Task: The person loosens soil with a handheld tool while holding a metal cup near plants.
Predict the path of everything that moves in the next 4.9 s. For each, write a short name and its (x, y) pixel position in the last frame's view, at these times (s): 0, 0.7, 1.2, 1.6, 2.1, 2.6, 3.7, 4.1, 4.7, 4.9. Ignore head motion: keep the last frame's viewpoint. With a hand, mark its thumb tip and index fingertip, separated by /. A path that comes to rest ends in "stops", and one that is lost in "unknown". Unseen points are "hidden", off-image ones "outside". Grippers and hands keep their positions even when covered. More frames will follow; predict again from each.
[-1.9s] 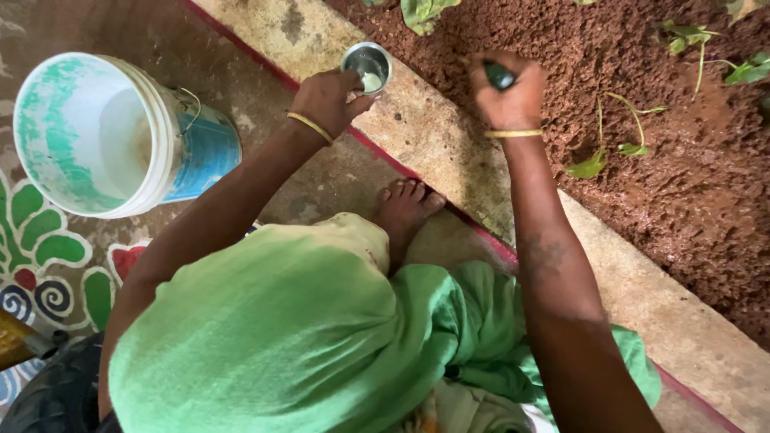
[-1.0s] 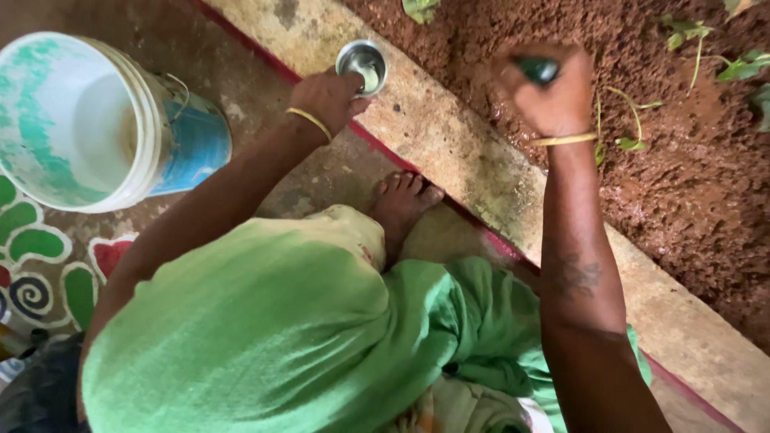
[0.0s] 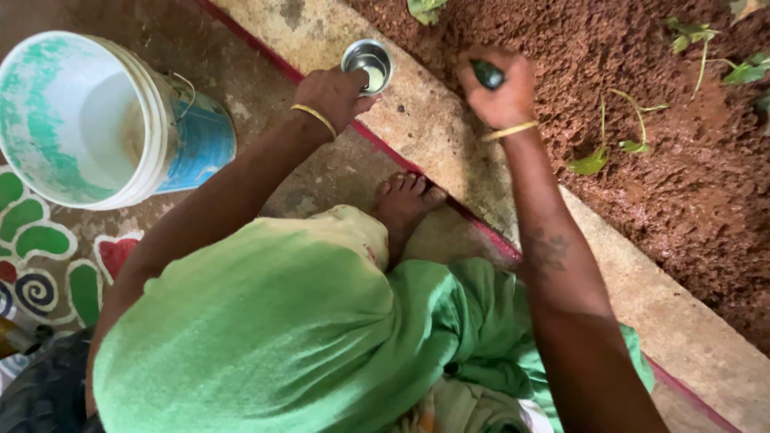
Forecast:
green-handled screwdriver: (486, 73) (496, 81) (513, 70) (499, 64) (531, 56) (562, 54) (592, 81) (518, 76) (511, 70) (552, 63)
right hand: (468, 62)/(465, 59) (472, 79)/(466, 75) (482, 68)/(479, 65) (478, 55)/(471, 47) (507, 41)/(504, 33) (541, 44)/(540, 32) (559, 71)/(550, 67) (501, 61)/(499, 56) (483, 58)/(480, 61) (512, 57)/(506, 60)

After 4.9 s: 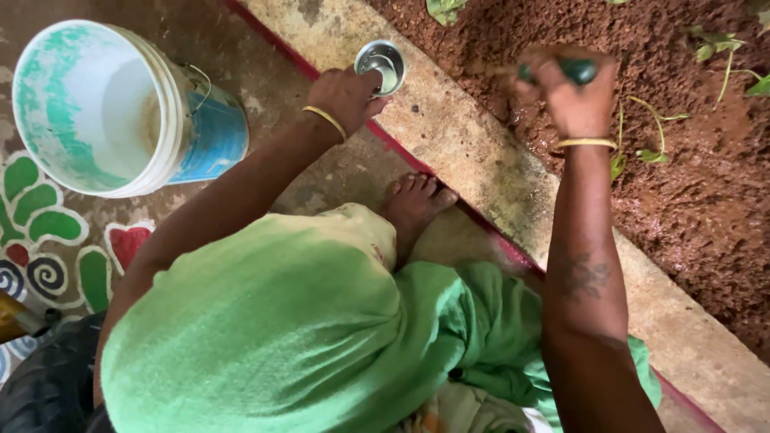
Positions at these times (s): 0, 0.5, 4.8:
green-handled screwdriver: (568, 71) (515, 92) hidden
right hand: (527, 64)/(521, 67) (488, 84)/(484, 78) unknown

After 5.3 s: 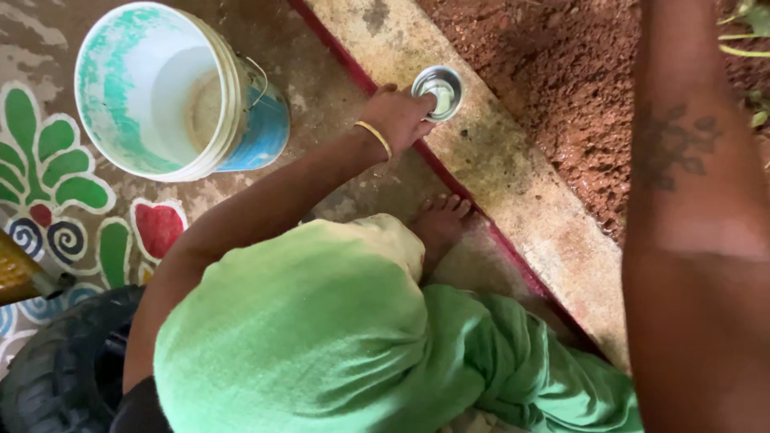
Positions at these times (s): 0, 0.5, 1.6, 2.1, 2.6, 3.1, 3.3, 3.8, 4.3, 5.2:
small steel cup: (437, 93) (436, 91) (430, 92) (426, 92) (438, 90) (444, 76) (447, 71) (445, 75) (447, 72) (451, 77)
green-handled screwdriver: hidden (613, 22) hidden (550, 132) (535, 157) (555, 115) (600, 122) (515, 134) (522, 112) (631, 103)
left hand: (431, 128)/(427, 112) (431, 126)/(427, 108) (427, 125)/(424, 106) (428, 124)/(416, 112) (442, 126)/(418, 106) (448, 107)/(429, 82) (452, 106)/(428, 84) (456, 107)/(433, 85) stops

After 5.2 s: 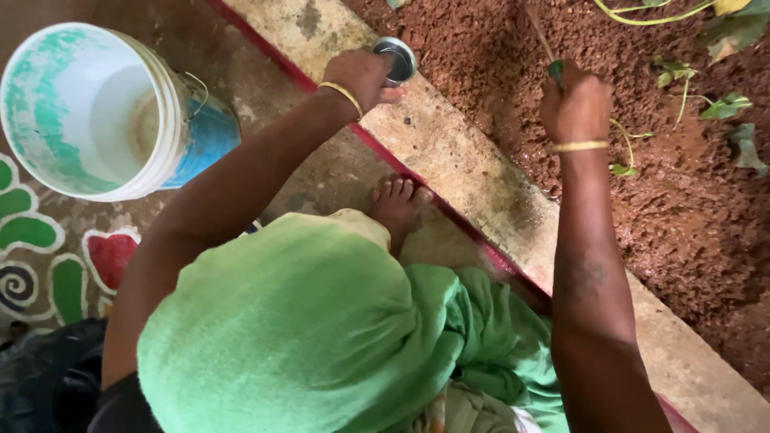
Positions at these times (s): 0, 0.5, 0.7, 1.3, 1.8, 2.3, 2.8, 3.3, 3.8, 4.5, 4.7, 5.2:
small steel cup: (395, 61) (389, 61) (385, 60) (380, 59) (403, 52) (414, 47) (365, 44) (355, 55) (365, 63) stops
green-handled screwdriver: (557, 72) (522, 99) (503, 71) (487, 72) (473, 106) (468, 92) (446, 93) (525, 79) (472, 101) (510, 181) (515, 208) (538, 257)
left hand: (404, 94)/(383, 75) (401, 93)/(379, 76) (397, 95)/(376, 76) (391, 92)/(374, 73) (403, 86)/(378, 67) (405, 75)/(404, 62) (379, 77)/(352, 62) (369, 92)/(354, 73) (348, 120)/(326, 57) (197, 154)/(188, 117) (197, 152)/(191, 112) (241, 124)/(244, 85)
right hand: (535, 78)/(530, 74) (527, 102)/(518, 103) (508, 88)/(504, 86) (492, 80)/(493, 74) (472, 113)/(475, 100) (462, 99)/(461, 87) (451, 93)/(453, 83) (516, 87)/(523, 80) (467, 109)/(476, 108) (503, 189)/(510, 184) (509, 212)/(516, 209) (533, 258)/(538, 258)

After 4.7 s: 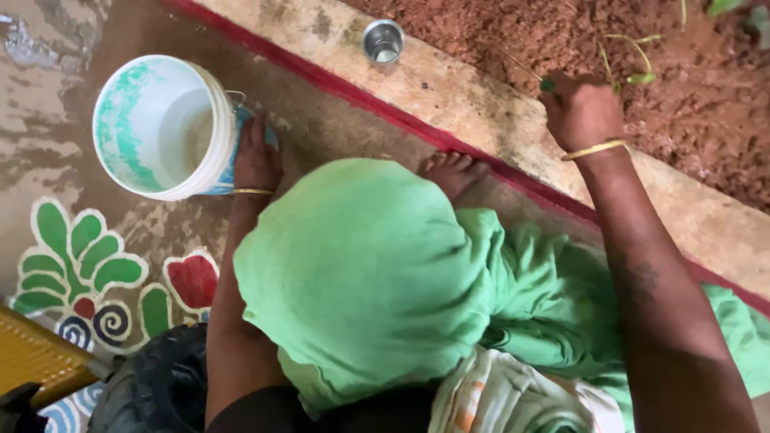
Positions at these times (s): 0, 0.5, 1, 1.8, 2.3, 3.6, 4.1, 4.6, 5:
small steel cup: (383, 42) (383, 42) (383, 42) (383, 42) (394, 81) (465, 0) (432, 16) (437, 24) (445, 24)
green-handled screwdriver: (549, 85) (587, 113) (601, 131) (577, 109) (536, 68) (587, 39) (587, 23) (514, 40) (526, 9)
left hand: (268, 149)/(258, 113) (295, 121)/(291, 87) (358, 142)/(361, 116) (350, 99)/(360, 84) (375, 89)/(408, 75) (494, 5)/outside (449, 15)/outside (449, 19)/outside (456, 22)/outside
right hand: (544, 92)/(550, 86) (582, 116)/(588, 115) (594, 133)/(602, 119) (575, 112)/(579, 109) (539, 72)/(542, 79) (570, 29)/(574, 35) (569, 2)/outside (499, 18)/(499, 22) outside

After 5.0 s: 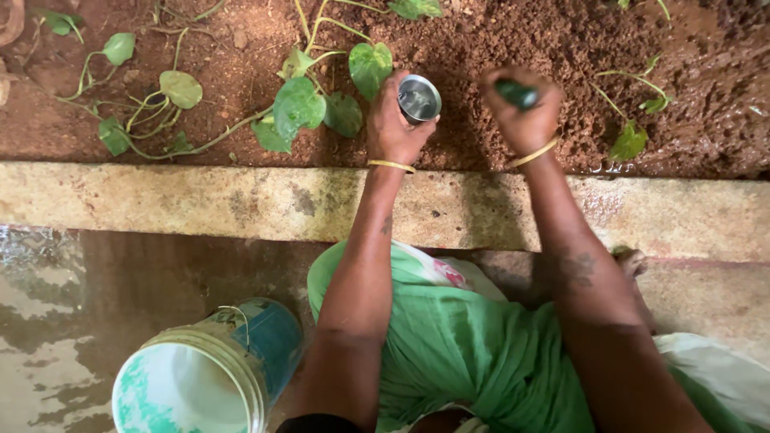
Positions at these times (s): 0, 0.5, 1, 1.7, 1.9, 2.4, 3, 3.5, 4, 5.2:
green-handled screwdriver: (515, 93) (552, 85) (579, 84) (528, 104) (532, 132) (528, 133) (556, 126) (529, 134) (547, 117) (544, 105)
right hand: (493, 72)/(493, 73) (524, 68)/(524, 66) (548, 63)/(545, 61) (505, 85)/(505, 86) (503, 123)/(504, 121) (503, 123)/(504, 120) (525, 115)/(523, 117) (509, 122)/(510, 114) (531, 104)/(528, 98) (511, 94)/(511, 96)

